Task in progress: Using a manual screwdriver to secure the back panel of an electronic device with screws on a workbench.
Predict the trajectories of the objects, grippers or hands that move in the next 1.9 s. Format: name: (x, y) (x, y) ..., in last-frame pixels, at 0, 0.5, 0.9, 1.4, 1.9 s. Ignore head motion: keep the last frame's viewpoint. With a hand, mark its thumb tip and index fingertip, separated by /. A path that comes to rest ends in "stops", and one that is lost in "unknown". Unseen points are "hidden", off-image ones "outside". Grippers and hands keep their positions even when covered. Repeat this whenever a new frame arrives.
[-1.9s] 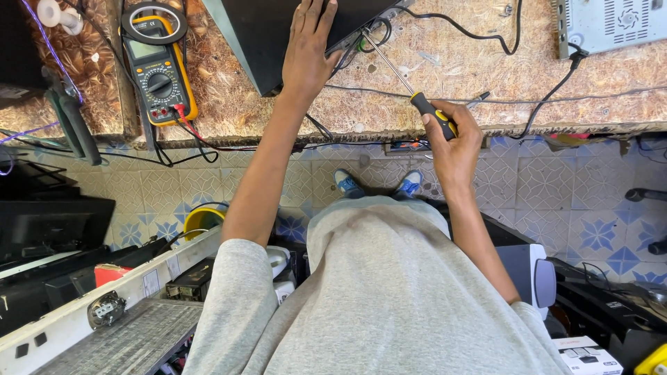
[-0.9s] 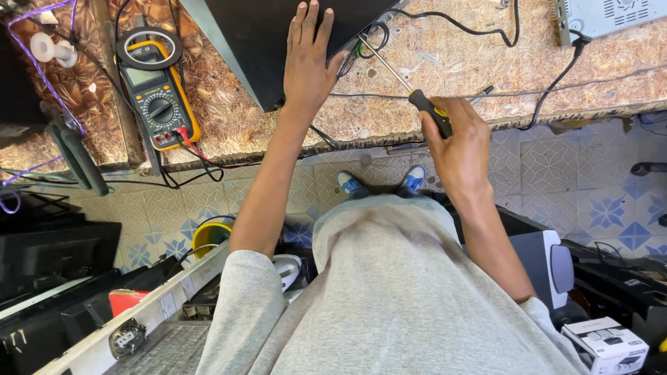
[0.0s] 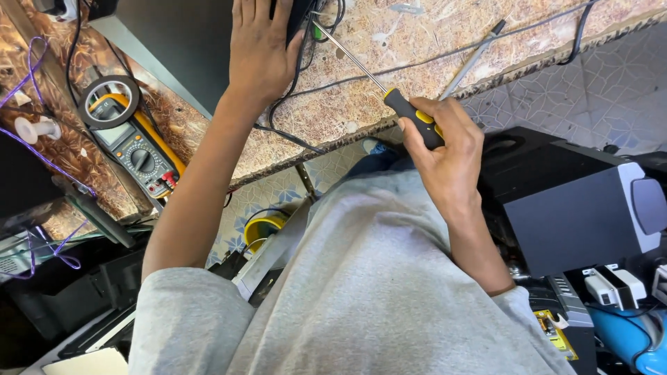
black and yellow screwdriver: (393, 98) (392, 97) (392, 101) (383, 109) (382, 109)
left hand: (303, 27)/outside (303, 28)/outside (295, 28)/outside (295, 26)/(296, 18) (297, 29)/(295, 18)
right hand: (404, 117)/(413, 103) (401, 115)/(412, 99) (403, 120)/(412, 103) (394, 128)/(404, 112) (393, 129)/(403, 112)

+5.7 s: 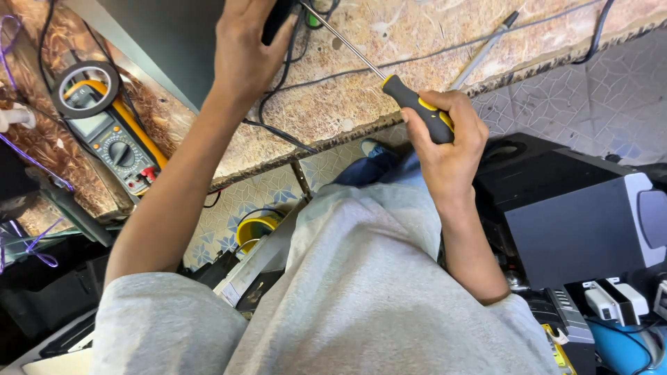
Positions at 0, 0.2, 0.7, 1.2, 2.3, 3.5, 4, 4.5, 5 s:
right hand: (404, 109)/(421, 100) (408, 107)/(418, 102) (419, 88)/(417, 101) (406, 96)/(423, 96) (403, 82)/(417, 89) (410, 70)/(412, 88) (400, 81)/(409, 89) (395, 93)/(418, 80) (399, 86)/(404, 84)

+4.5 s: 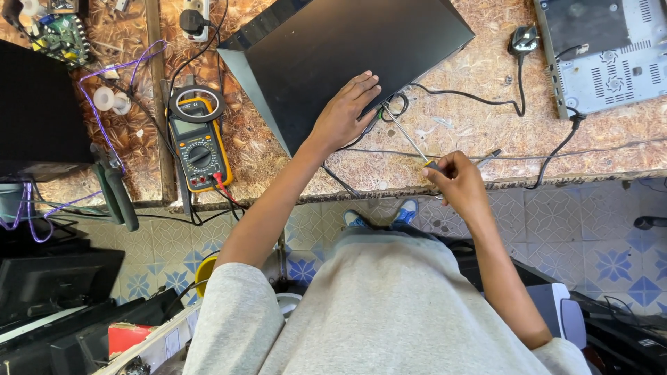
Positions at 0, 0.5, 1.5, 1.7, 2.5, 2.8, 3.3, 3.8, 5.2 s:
right hand: (426, 174)/(440, 171) (428, 171)/(429, 172) (429, 165)/(428, 168) (426, 169)/(440, 165) (429, 163)/(427, 163) (428, 163)/(424, 163) (429, 162)/(426, 158) (424, 162)/(423, 152) (425, 158)/(411, 142)

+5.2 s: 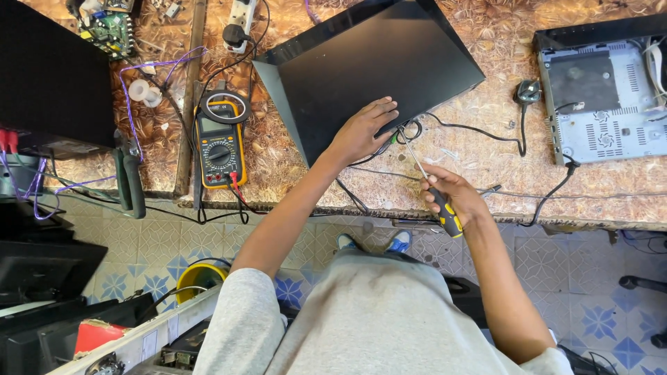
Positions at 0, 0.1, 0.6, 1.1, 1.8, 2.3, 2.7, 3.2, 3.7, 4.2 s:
black and yellow screwdriver: (430, 185) (430, 187) (432, 191) (429, 187) (420, 170) (427, 179) (430, 184) (440, 174) (438, 176) (425, 190)
right hand: (431, 183)/(420, 168) (430, 184)/(422, 165) (427, 181)/(416, 166) (422, 173)/(414, 172) (417, 165)/(414, 168) (417, 163)/(414, 165) (418, 158)/(409, 161) (421, 154)/(415, 155) (414, 153)/(416, 151) (409, 150)/(403, 154)

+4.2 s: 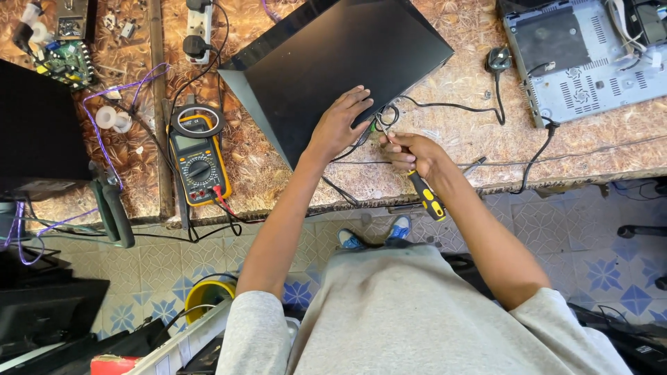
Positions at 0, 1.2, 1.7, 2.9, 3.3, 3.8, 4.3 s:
black and yellow screwdriver: (411, 172) (427, 252) (428, 241) (478, 192) (513, 178) stops
left hand: (369, 124)/(373, 103) (369, 119)/(373, 104) (288, 215)/(288, 204) (263, 168)/(262, 158) stops
right hand: (388, 135)/(383, 139) (420, 203)/(411, 210) (416, 259)/(407, 237) (467, 198)/(465, 191) (498, 181)/(497, 173) (498, 175)/(499, 173) (501, 175)/(501, 172)

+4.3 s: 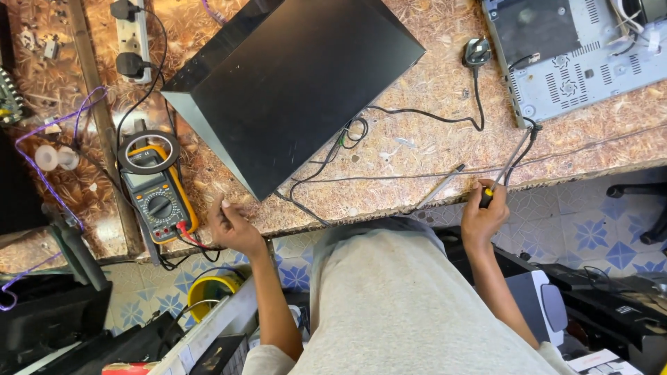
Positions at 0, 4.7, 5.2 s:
left hand: (222, 203)/(220, 195) (169, 343)/(181, 306) (181, 356)/(197, 319)

